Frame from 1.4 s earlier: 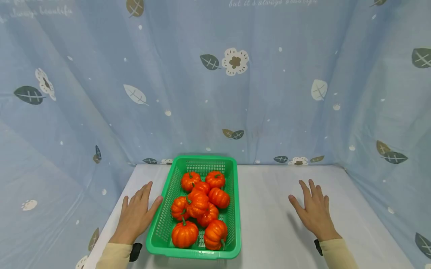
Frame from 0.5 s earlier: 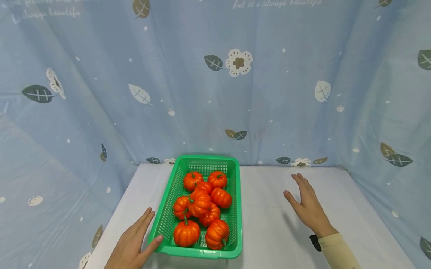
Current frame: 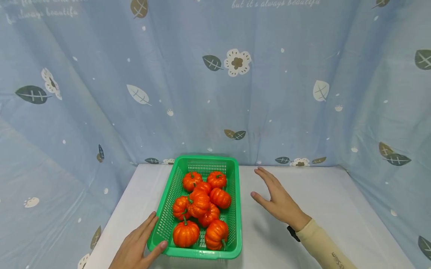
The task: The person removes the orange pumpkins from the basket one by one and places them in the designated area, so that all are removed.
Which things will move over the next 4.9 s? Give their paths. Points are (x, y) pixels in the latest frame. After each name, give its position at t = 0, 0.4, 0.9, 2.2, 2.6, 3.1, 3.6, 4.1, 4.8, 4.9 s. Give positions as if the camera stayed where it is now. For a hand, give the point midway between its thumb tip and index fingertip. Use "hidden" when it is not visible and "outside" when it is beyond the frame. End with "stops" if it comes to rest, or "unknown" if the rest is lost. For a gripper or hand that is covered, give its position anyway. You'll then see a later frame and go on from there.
small orange pumpkin: (198, 203) (198, 203) (198, 203) (198, 205) (198, 205) (202, 200) (212, 187) (241, 168) (265, 176) (266, 178)
right hand: (255, 183) (220, 194) (199, 194) (191, 208) (193, 208) (196, 201) (210, 187) (240, 169) (264, 177) (264, 179)

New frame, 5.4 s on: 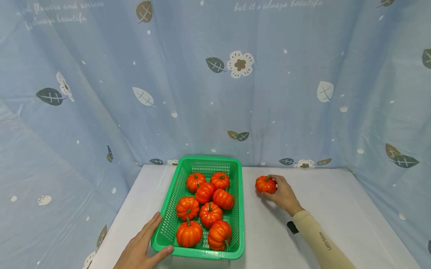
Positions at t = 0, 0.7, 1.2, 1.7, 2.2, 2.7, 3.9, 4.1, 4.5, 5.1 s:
right hand: (266, 187) (265, 189) (265, 188) (268, 185) (247, 183) (227, 190) (213, 200) (217, 202) (219, 201) (217, 196)

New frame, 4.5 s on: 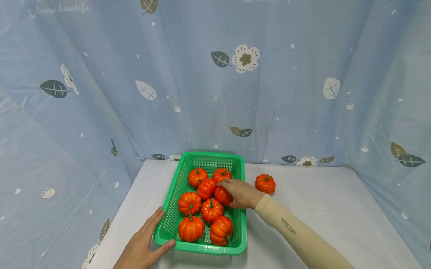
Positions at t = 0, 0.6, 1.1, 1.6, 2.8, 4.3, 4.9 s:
small orange pumpkin: (224, 195) (224, 190) (227, 183) (236, 182) (277, 180) (289, 186) (287, 188)
right hand: (221, 197) (220, 192) (224, 183) (231, 182) (273, 179) (285, 186) (283, 189)

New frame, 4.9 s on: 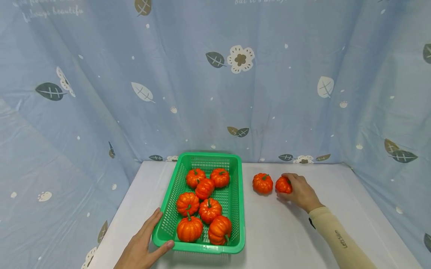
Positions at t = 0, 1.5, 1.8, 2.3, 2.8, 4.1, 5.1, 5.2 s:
right hand: (280, 187) (280, 186) (278, 182) (263, 181) (239, 198) (211, 226) (210, 233) (210, 232)

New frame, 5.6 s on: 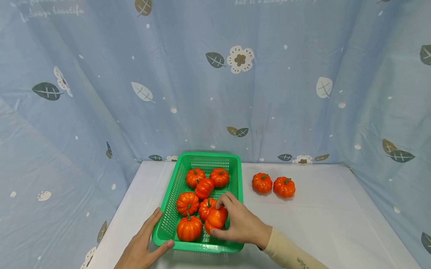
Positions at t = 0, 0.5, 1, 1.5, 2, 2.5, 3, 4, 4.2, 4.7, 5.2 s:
small orange pumpkin: (216, 220) (219, 216) (221, 214) (229, 211) (239, 204) (265, 200) (287, 192) (310, 187) (309, 188) (308, 190) (307, 191)
right hand: (212, 223) (212, 219) (212, 219) (217, 212) (230, 207) (256, 202) (281, 193) (305, 184) (304, 184) (303, 186) (301, 186)

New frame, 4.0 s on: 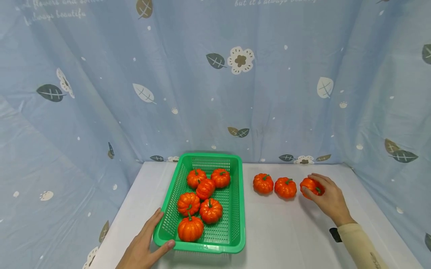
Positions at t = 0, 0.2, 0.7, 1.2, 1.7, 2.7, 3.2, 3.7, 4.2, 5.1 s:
right hand: (306, 185) (306, 185) (304, 186) (302, 186) (301, 185) (305, 183) (300, 176) (279, 179) (258, 187) (223, 198)

